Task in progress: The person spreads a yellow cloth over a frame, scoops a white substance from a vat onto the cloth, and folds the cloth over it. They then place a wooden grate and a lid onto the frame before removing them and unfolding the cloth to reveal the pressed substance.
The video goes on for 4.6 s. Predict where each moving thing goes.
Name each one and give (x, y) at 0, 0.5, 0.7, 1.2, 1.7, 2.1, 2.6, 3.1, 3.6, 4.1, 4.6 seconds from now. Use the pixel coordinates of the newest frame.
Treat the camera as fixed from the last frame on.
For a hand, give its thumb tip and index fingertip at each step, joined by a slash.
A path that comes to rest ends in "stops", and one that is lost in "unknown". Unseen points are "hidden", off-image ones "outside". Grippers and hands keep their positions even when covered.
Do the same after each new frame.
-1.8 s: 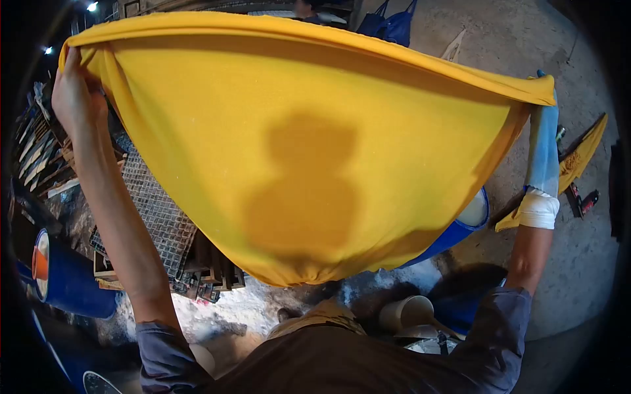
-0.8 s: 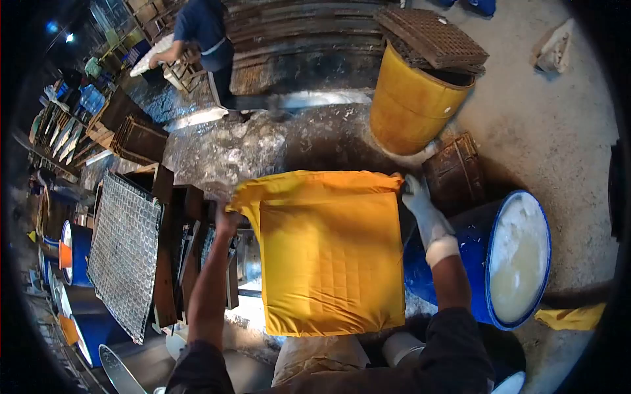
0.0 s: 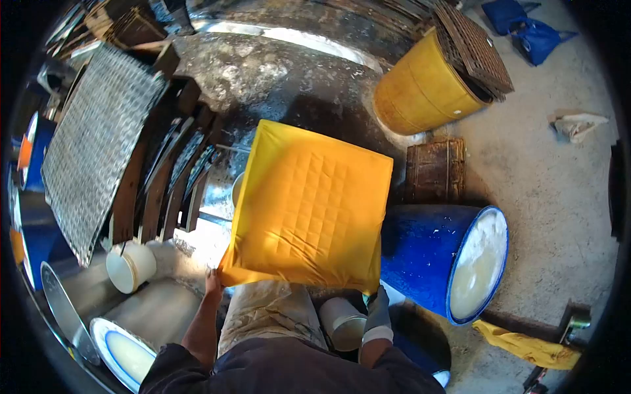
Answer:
yellow cloth: (314, 207) (293, 218) (295, 217) (289, 204) (314, 200) (311, 198) (336, 194) (378, 208) (336, 216) (376, 225) (335, 208)
left hand: (213, 264)/(220, 267) (206, 267)/(209, 265) (204, 258)/(208, 258) (189, 263)/(182, 259) (253, 148)/(256, 135) (245, 111)/(245, 106) (300, 168)/(300, 160) (387, 183)/(394, 169) (378, 192)/(385, 173) (367, 276)/(375, 270) (351, 258)/(351, 251)
right hand: (381, 278)/(378, 276) (383, 281)/(384, 278) (359, 271)/(369, 264) (244, 250)/(239, 239) (266, 187)/(272, 169) (266, 148)/(269, 140) (398, 177)/(402, 171) (432, 148)/(436, 144) (361, 271)/(361, 265) (417, 317)/(413, 311) (360, 332)/(364, 329)

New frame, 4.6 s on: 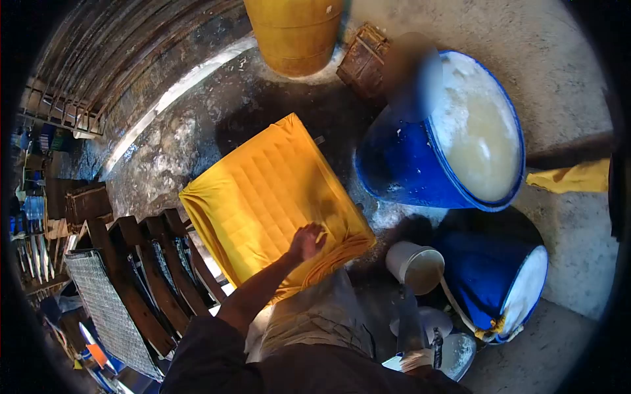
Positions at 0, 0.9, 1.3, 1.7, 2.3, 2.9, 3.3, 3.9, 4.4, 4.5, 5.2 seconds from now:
yellow cloth: (274, 207) (288, 223) (281, 211) (281, 211) (281, 211) (281, 211) (281, 211) hidden hidden hidden hidden
bent yellowish siphon hose: (488, 332) (488, 332) (488, 332) (488, 332) (493, 325) (495, 373) (486, 385) (552, 304) (533, 286) (529, 282) (543, 300)
left hand: (326, 234)/(324, 227) (285, 287)/(290, 275) (303, 281)/(314, 270) (277, 278)/(275, 270) (380, 282)/(381, 271) (476, 255)/(456, 253) (562, 205)/(557, 217) unknown
right hand: (396, 292)/(400, 283) (384, 314)/(381, 304) (372, 317)/(380, 309) (393, 344)/(397, 337) (504, 338)/(505, 335) (511, 388)/(513, 385) (493, 391)/(493, 388) (469, 369)/(468, 366) (447, 369)/(445, 367) (451, 368)/(449, 366) (526, 349)/(522, 348)

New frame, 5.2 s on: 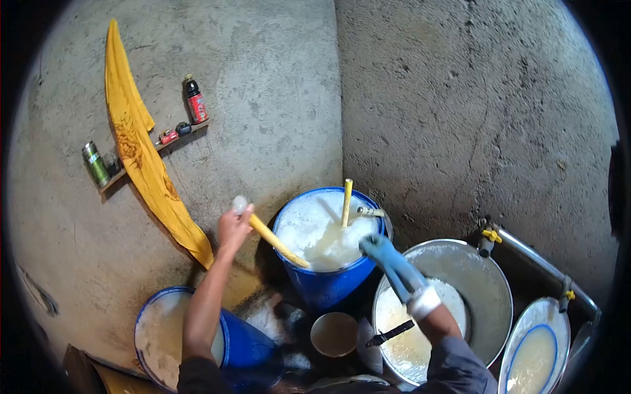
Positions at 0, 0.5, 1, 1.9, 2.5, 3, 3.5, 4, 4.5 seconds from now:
bent yellowish siphon hose: (294, 257) (315, 256) (380, 303) hidden hidden outside hidden outside outside
left hand: (251, 204)/(249, 208) (157, 251)/(160, 244) (96, 237)/(102, 219) (543, 346)/(546, 332) outside outside outside outside outside
right hand: (360, 241)/(361, 245) (328, 184)/(335, 177) (434, 225)/(439, 209) unknown

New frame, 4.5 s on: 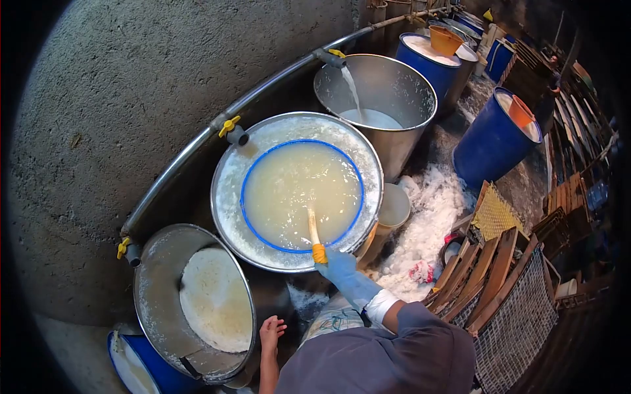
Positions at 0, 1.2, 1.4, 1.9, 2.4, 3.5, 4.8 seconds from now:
metal scoop with black handle: (214, 379) (214, 379) (214, 379) (214, 379) (214, 379) (194, 276) (205, 334)
left hand: (275, 316)/(277, 315) (287, 308)/(289, 308) (282, 314)/(284, 314) (272, 373)/(275, 371) outside (255, 389)/(263, 388) (241, 368)/(237, 364)
right hand: (319, 263)/(329, 254) (377, 265)/(382, 263) (368, 246)/(372, 240) (233, 313)/(239, 307) (190, 375)/(179, 379) (182, 253)/(185, 248) (208, 317)/(207, 314)

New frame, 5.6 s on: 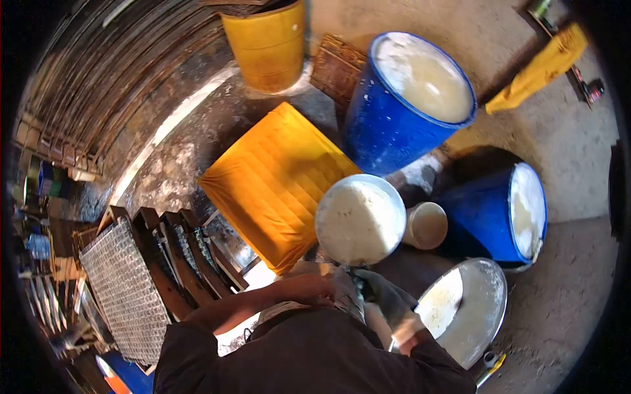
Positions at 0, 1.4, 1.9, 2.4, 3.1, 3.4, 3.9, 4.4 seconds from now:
metal scoop with black handle: (360, 220) (426, 233) (461, 291) (454, 287) (454, 292) (453, 294) stops
left hand: (332, 303)/(331, 299) (350, 298)/(354, 293) (397, 312)/(401, 310) (394, 322)/(395, 316) (386, 321)/(385, 316) (386, 330)/(384, 324) (391, 333)/(395, 328) (387, 336)/(389, 329)
right hand: (355, 267)/(356, 274) (429, 280)/(430, 279) (429, 320)/(429, 323) (426, 319)/(426, 321) (424, 321)/(422, 324) (422, 322)/(422, 325) stops

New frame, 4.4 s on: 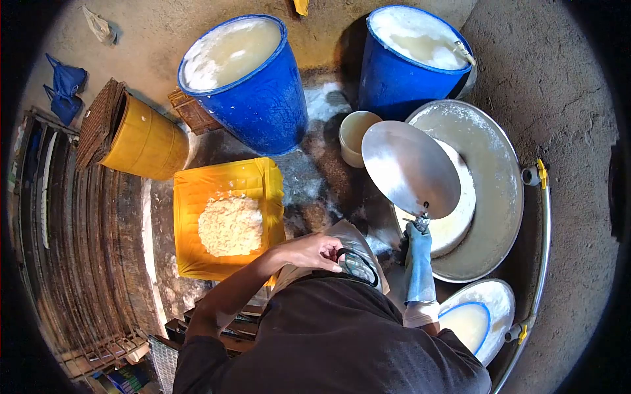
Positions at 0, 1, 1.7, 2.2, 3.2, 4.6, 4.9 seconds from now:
metal scoop with black handle: (410, 169) (407, 166) (407, 162) (405, 162) (487, 213) (421, 162) (427, 184)
left hand: (341, 267)/(342, 259) (335, 265)/(334, 262) (335, 268)/(338, 264) (331, 266)/(330, 261) (361, 194)/(359, 197) (415, 146)/(401, 124) (416, 138)/(399, 122)
right hand: (409, 221)/(412, 221) (408, 218)/(412, 218) (407, 216)/(411, 217) (406, 218)/(410, 218) (453, 230)/(454, 231) (432, 190)/(429, 194) (436, 220)/(438, 223)

